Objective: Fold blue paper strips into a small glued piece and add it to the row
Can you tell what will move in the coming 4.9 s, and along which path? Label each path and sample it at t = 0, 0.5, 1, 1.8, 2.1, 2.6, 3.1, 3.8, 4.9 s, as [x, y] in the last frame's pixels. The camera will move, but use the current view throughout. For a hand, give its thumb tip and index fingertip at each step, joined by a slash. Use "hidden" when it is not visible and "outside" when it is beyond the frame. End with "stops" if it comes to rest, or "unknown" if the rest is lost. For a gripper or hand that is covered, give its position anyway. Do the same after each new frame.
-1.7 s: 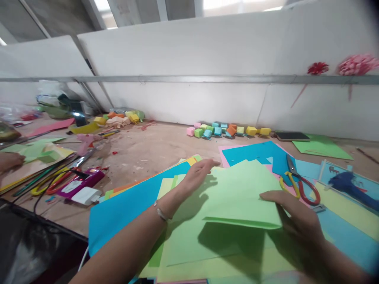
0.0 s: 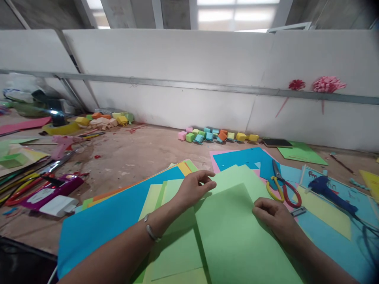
light green folded paper sheet: [238, 237] [222, 259] [209, 225] [229, 193] [231, 202] [228, 203] [232, 205] [232, 205] [232, 211]
left hand: [217, 183]/[217, 178] [231, 208]/[233, 212] [198, 162]/[196, 169] [211, 186]/[209, 185] [208, 212]/[212, 193] [200, 222]/[197, 212] [207, 226]/[202, 232] [196, 238]/[202, 248] [200, 235]/[202, 243]
right hand: [251, 207]/[255, 218] [237, 227]/[241, 236] [243, 215]/[255, 232] [250, 220]/[244, 214] [247, 217]/[238, 217] [251, 212]/[249, 219] [250, 205]/[251, 212] [249, 205]/[259, 215] [246, 208]/[259, 219]

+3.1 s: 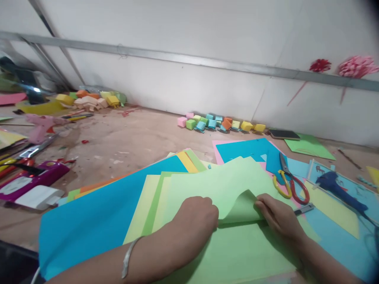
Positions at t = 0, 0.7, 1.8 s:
left hand: [210, 221]/[204, 227] [197, 234]/[204, 243] [202, 231]/[204, 239]
right hand: [257, 201]/[257, 208] [256, 201]/[265, 212] [251, 204]/[264, 215]

